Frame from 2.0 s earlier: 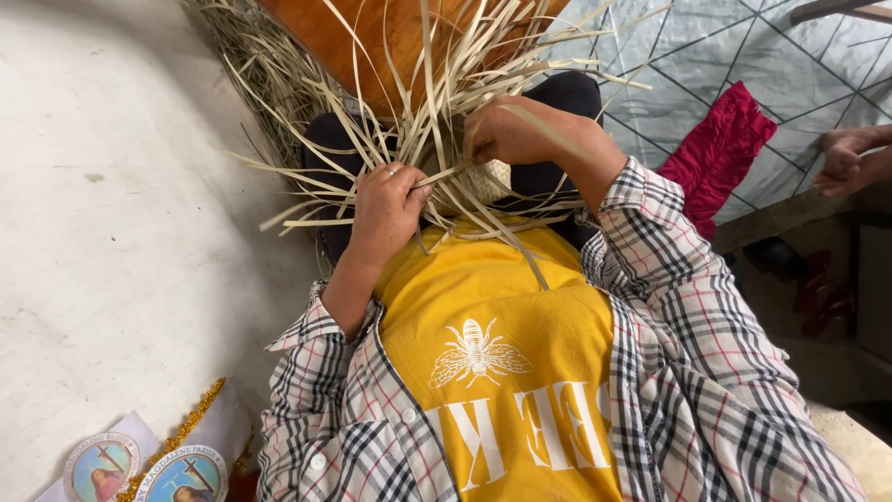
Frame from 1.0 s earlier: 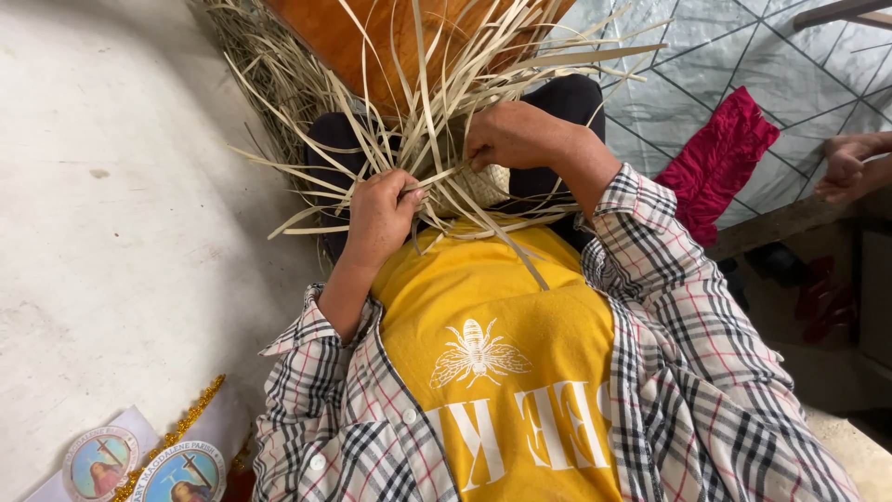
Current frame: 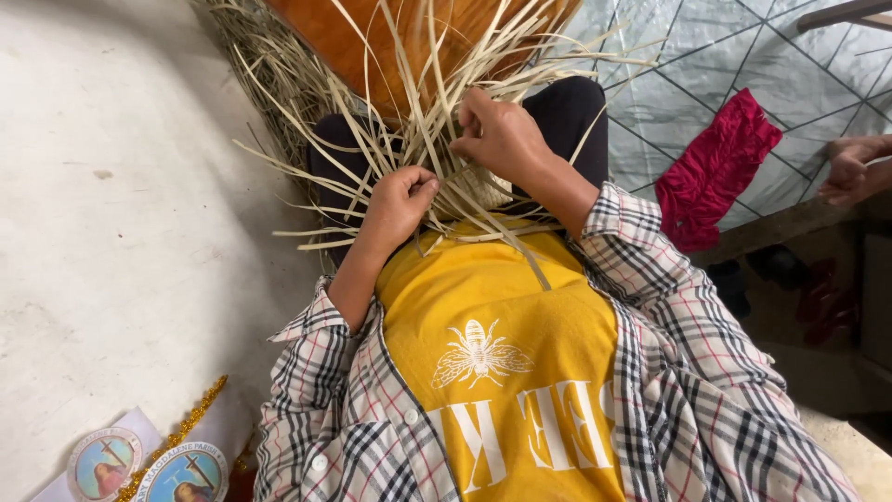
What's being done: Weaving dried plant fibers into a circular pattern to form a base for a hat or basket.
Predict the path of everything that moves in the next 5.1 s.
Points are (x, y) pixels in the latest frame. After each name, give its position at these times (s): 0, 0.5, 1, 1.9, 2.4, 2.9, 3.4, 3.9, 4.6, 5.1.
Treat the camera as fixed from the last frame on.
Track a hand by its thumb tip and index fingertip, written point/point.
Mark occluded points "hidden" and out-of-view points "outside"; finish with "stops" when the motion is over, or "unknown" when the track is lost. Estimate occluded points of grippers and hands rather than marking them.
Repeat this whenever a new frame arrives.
left hand: (435, 186)/(434, 192) (440, 186)/(441, 180) (444, 187)/(449, 184) (454, 190)/(451, 193) (467, 198)/(450, 198) (440, 174)/(442, 172) (443, 184)/(450, 189) (441, 185)/(452, 181) (452, 174)/(454, 179) (458, 187)/(453, 184)
right hand: (460, 144)/(474, 127) (434, 173)/(442, 171) (458, 191)/(458, 187) (436, 171)/(433, 164) (427, 161)/(432, 153) (431, 165)/(439, 163) (447, 186)/(449, 182) (469, 165)/(473, 169) (471, 195)/(480, 204) (476, 110)/(475, 102)

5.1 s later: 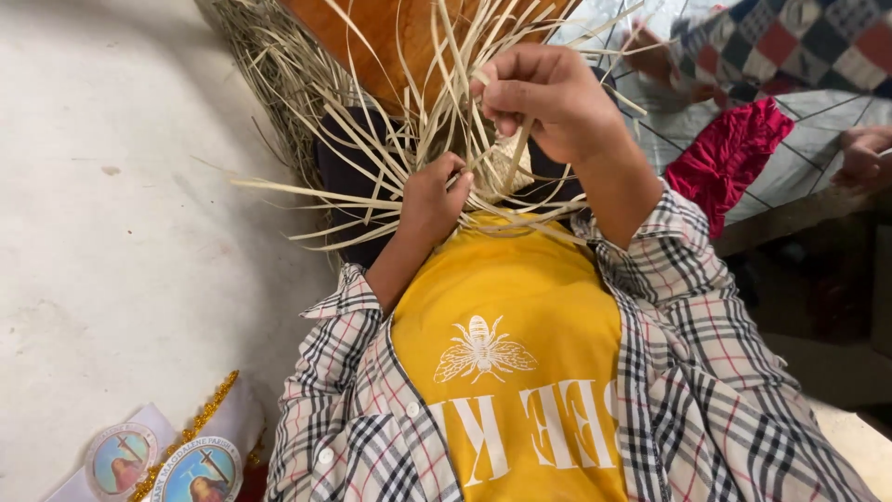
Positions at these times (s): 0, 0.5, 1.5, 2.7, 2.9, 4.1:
partly woven straw basket with loose strands: (468, 156) (468, 153) (475, 153) (475, 122) (477, 120) (466, 145)
left hand: (465, 180)/(461, 178) (474, 171)/(470, 169) (478, 177)/(487, 174) (459, 145)/(458, 152) (460, 144)/(453, 169) (468, 177)/(464, 188)
right hand: (483, 102)/(482, 94) (465, 138)/(468, 143) (498, 200)/(508, 191) (469, 177)/(460, 164) (462, 168)/(459, 173) (466, 180)/(463, 172)

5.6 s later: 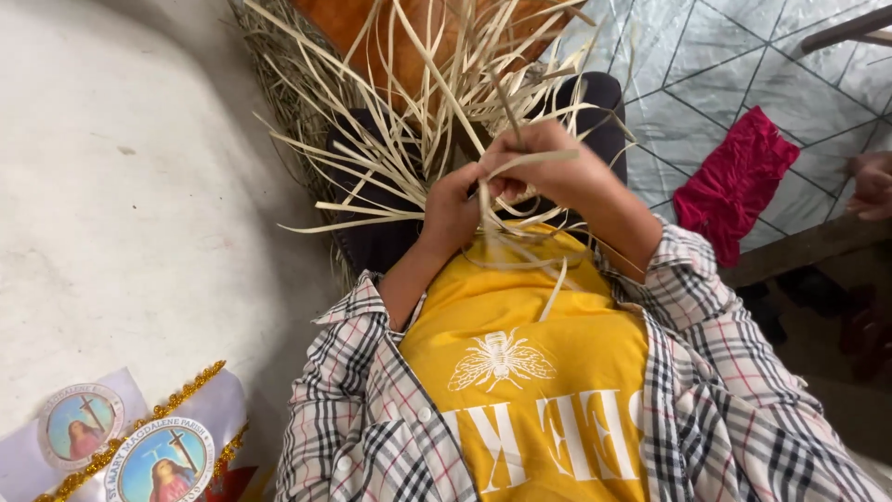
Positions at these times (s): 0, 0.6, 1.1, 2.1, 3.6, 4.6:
partly woven straw basket with loose strands: (467, 160) (471, 152) (485, 151) (481, 150) (475, 164) (482, 159)
left hand: (498, 180)/(489, 190) (497, 189)/(492, 184) (492, 179)/(491, 177) (498, 184)/(493, 180) (498, 164)/(483, 177) (493, 160)/(483, 165)
right hand: (496, 161)/(491, 169) (482, 164)/(491, 157) (521, 210)/(518, 199) (534, 151)/(538, 141) (538, 158)/(544, 164) (495, 237)/(514, 194)

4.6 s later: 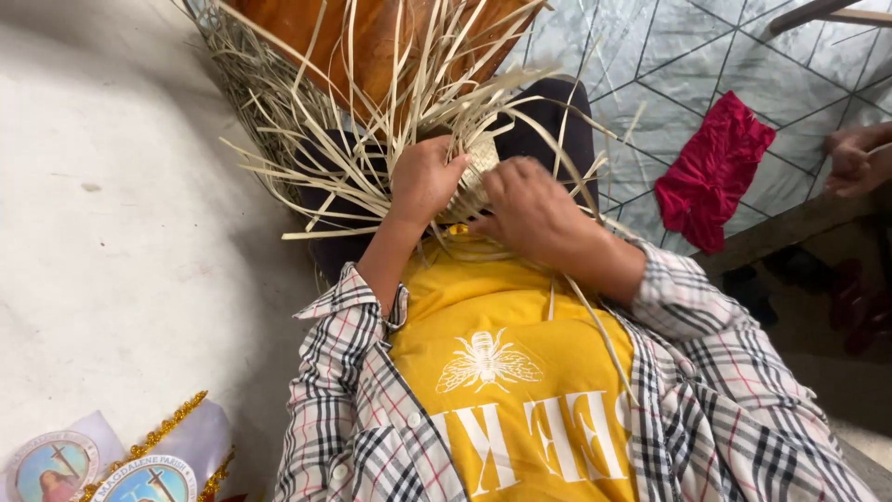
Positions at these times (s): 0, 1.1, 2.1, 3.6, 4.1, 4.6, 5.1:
partly woven straw basket with loose strands: (453, 162) (466, 167) (458, 155) (437, 174) (433, 178) (431, 178) (448, 167)
left hand: (464, 162)/(455, 168) (467, 177)/(455, 139) (468, 153)/(429, 187) (416, 204)/(418, 206) (397, 235)/(397, 233) (355, 239)/(330, 218) (468, 152)/(450, 161)
right hand: (470, 237)/(486, 194) (480, 214)/(497, 212) (544, 200)/(542, 185) (472, 165)/(441, 152) (460, 174)/(429, 149) (452, 175)/(423, 143) (469, 200)/(475, 194)

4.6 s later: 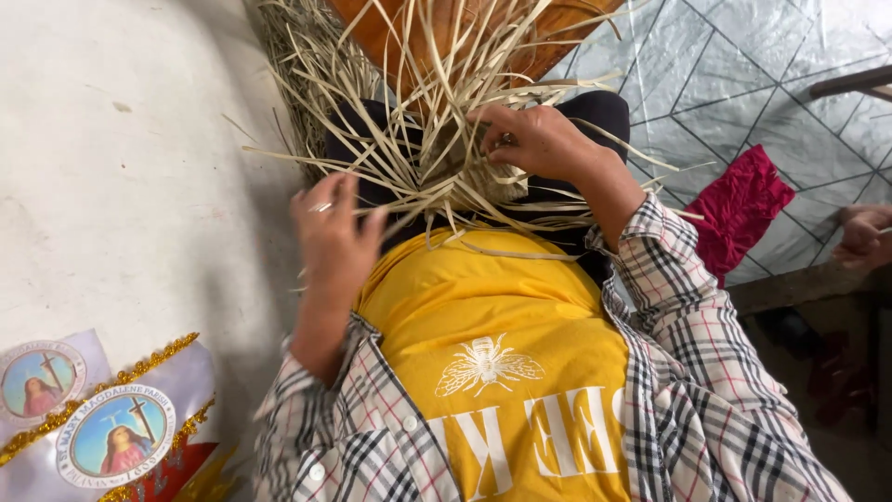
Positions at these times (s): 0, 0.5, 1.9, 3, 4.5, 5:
partly woven straw basket with loose strands: (468, 159) (486, 151) (492, 147) (492, 148) (486, 149) (479, 151)
left hand: (381, 205)/(361, 178) (509, 141)/(489, 146) (509, 156)/(487, 161) (477, 140)/(481, 140) (438, 100)/(438, 105) (287, 105)/(293, 82)
right hand: (490, 160)/(469, 122) (501, 189)/(508, 184) (441, 232)/(431, 222) (497, 144)/(506, 146) (508, 143)/(505, 143) (502, 144)/(501, 140)

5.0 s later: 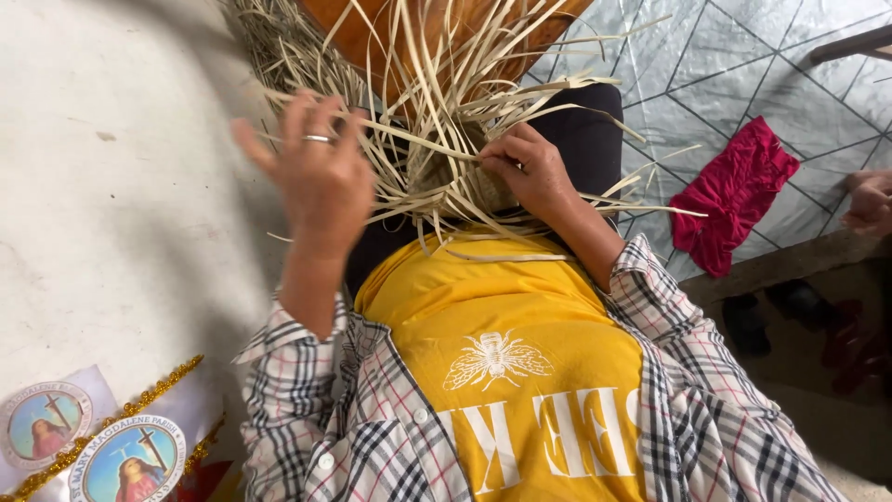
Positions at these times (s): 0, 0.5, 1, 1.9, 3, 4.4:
left hand: (262, 133)/(265, 111) (310, 156)/(311, 145) (317, 198)/(313, 198) (472, 153)/(471, 145) (427, 175)/(412, 164) (453, 210)/(452, 203)
right hand: (481, 159)/(479, 155) (487, 161)/(482, 154) (489, 158)/(480, 151) (491, 157)/(491, 144) (473, 159)/(476, 162) (470, 148)/(452, 125)

